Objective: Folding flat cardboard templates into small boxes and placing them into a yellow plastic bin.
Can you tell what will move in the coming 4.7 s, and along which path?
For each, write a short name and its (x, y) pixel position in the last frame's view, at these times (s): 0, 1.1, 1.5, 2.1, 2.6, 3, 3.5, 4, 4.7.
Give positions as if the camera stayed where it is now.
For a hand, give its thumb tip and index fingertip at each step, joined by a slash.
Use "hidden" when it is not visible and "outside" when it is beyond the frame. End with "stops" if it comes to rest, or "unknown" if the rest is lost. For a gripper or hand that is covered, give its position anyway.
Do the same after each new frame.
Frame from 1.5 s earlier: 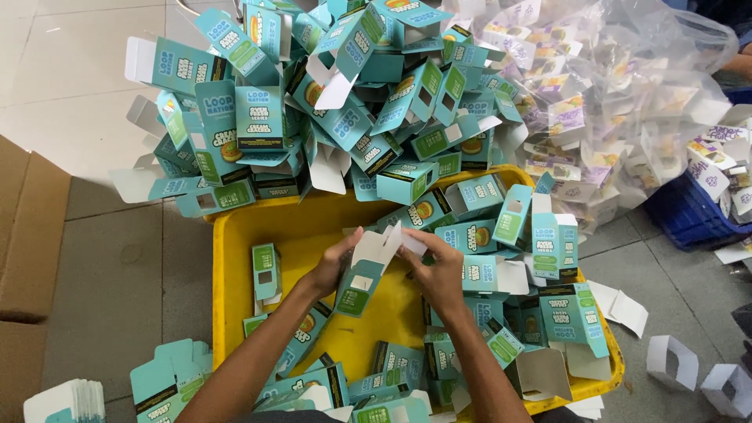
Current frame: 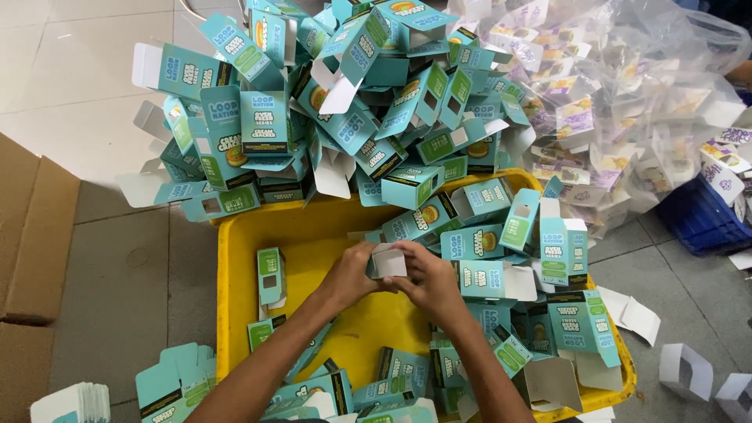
teal cracker box: (381, 261) (397, 281) (397, 280) (391, 272) (397, 269) (416, 270) (518, 58) outside outside
teal cracker box: hidden (382, 241) (382, 241) (382, 241) (382, 241) (372, 243) (346, 271) (342, 281) (362, 287)
left hand: (397, 285)/(384, 256) (375, 299)/(388, 268) (374, 297)/(386, 268) (375, 286)/(382, 262) (379, 279)/(383, 257) (380, 283)/(374, 251) (377, 270)/(371, 254) (363, 268)/(364, 254) (351, 294)/(368, 264)
right hand: (384, 282)/(388, 249) (398, 286)/(393, 280) (396, 281)/(389, 283) (384, 281)/(378, 274) (392, 276)/(399, 272) (416, 279)/(434, 281) (507, 78)/(508, 88) (424, 39)/(439, 14) unknown

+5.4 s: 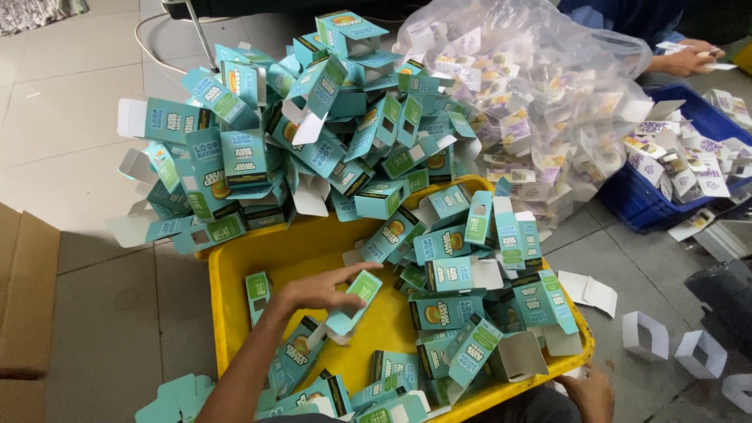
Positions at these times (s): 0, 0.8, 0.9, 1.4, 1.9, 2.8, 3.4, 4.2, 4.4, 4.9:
teal cracker box: (355, 301) (359, 294) (357, 292) (356, 294) (356, 287) (360, 282) stops
white cardboard insert: hidden (575, 372) (574, 372) (589, 368) (613, 364) (628, 361) (619, 350) (634, 356) (644, 371) (647, 368)
right hand: (553, 374)/(583, 369) (555, 377)/(581, 371) (557, 379)/(583, 368) (607, 368)/(615, 369) (609, 368)/(614, 366) (621, 357)/(633, 365) (610, 352)/(616, 365) (622, 356)/(636, 359) (645, 374)/(658, 370) (653, 374)/(662, 352)

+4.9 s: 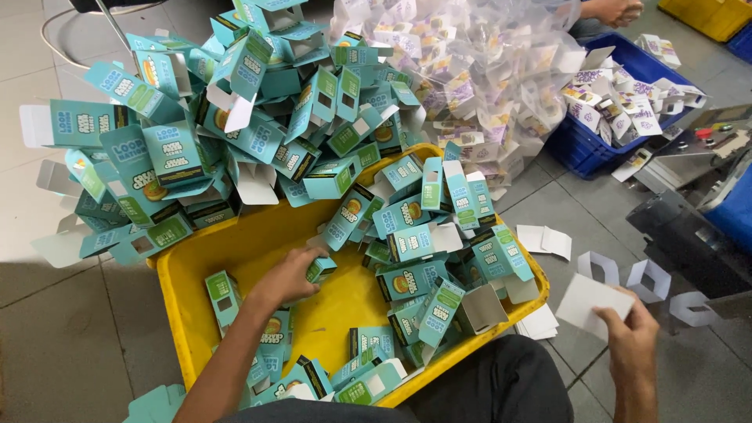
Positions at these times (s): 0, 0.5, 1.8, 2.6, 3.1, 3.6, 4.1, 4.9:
teal cracker box: (318, 268) (319, 271) (325, 263) (311, 243) (312, 244) (299, 249) (296, 257) (294, 270)
white cardboard insert: (593, 305) (571, 278) (583, 280) (349, 208) (334, 201) (328, 234) (312, 243) (301, 264)
left hand: (311, 290)/(324, 255) (310, 293)/(325, 257) (320, 270)/(322, 227) (302, 247)/(292, 230) (310, 258)/(290, 233) (295, 270)/(293, 239) (289, 277)/(289, 247) (280, 286)/(288, 262)
right hand: (598, 310)/(606, 289) (563, 284)/(583, 270) (564, 284)/(590, 265) (352, 220)/(359, 176) (331, 229)/(338, 181) (323, 250)/(322, 224) (308, 254)/(309, 234) (304, 277)/(295, 258)

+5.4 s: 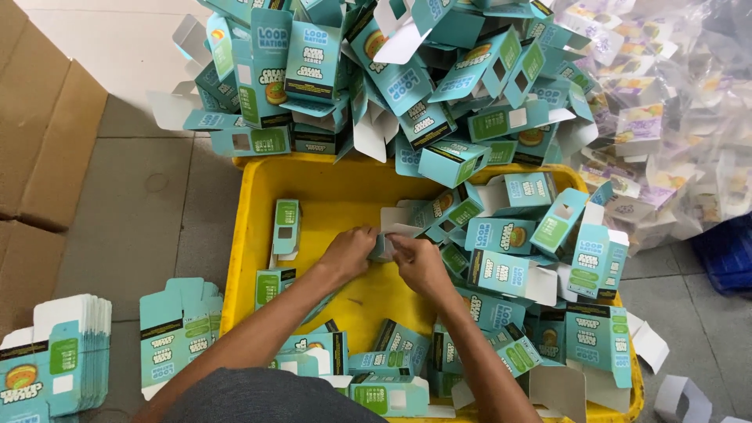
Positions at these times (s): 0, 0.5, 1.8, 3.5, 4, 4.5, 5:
teal cracker box: (382, 247) (398, 252) (423, 250) outside stops
left hand: (359, 254)/(373, 233) (377, 267)/(381, 246) (401, 264)/(397, 239) (234, 373)/(224, 359) unknown
right hand: (392, 255)/(386, 238) (408, 256)/(402, 250) (418, 267)/(426, 255) (625, 410)/(638, 409) (622, 418)/(630, 414) outside outside

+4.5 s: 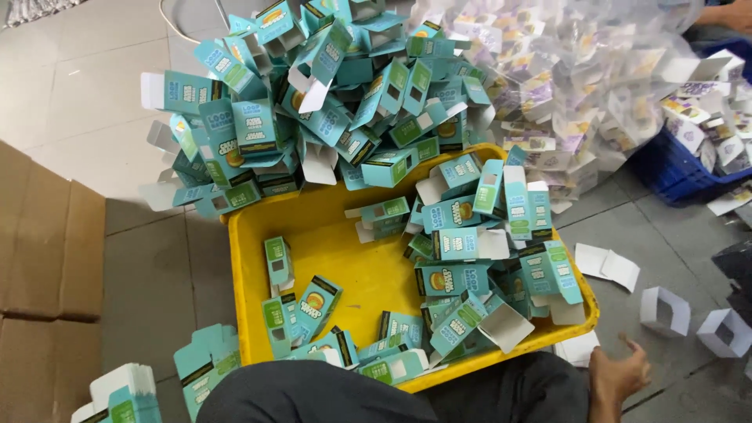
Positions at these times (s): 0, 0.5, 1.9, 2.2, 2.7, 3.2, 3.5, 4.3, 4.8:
teal cracker box: (402, 329) (402, 329) (374, 267) (375, 258) (373, 258) (372, 255) (373, 255) (373, 255) (364, 244)
white cardboard insert: (577, 349) (583, 348) (603, 339) (636, 331) (582, 291) (445, 238) (445, 248) (430, 244) (436, 232)
left hand: outside/(422, 413) (381, 318)/(389, 284) (359, 276)/(367, 255) (357, 272)/(363, 248) (359, 270)/(364, 246) (359, 268)/(363, 245) (360, 267)/(361, 245) (360, 266)/(361, 245) (353, 256)/(352, 234)
right hand: (605, 348)/(636, 344) (598, 355)/(608, 358) (609, 349)/(615, 351) (641, 352)/(651, 345) (581, 300)/(576, 268) (445, 235)/(430, 209) (450, 225)/(437, 236) (482, 210)/(430, 224) (461, 219)/(430, 217)

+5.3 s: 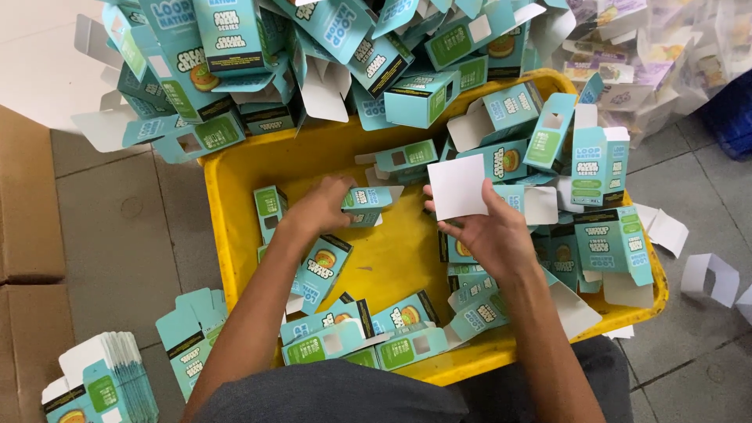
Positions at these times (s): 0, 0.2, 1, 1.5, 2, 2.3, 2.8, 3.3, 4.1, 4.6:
teal cracker box: (367, 204) (365, 206) (364, 206) (363, 207) (364, 206) (363, 204) (372, 199) (390, 213) (410, 207) (416, 208)
white cardboard insert: (458, 187) (456, 191) (460, 199) (462, 196) (455, 200) (450, 203) (442, 213) (422, 221) (414, 218) hidden
left hand: (352, 221)/(352, 188) (351, 221)/(351, 188) (349, 222)/(350, 191) (348, 225)/(349, 193) (348, 222)/(350, 190) (347, 219)/(351, 188) (364, 223)/(367, 186) (381, 238)/(394, 198) (399, 224)/(421, 188) (412, 221)/(428, 187)
right hand: (491, 172)/(449, 177) (477, 180)/(446, 186) (452, 206)/(442, 188) (430, 217)/(454, 191) (441, 210)/(437, 195) (433, 218)/(449, 185) (429, 218)/(431, 193) (417, 243)/(419, 205) (408, 236)/(405, 218) (420, 222)/(415, 208)

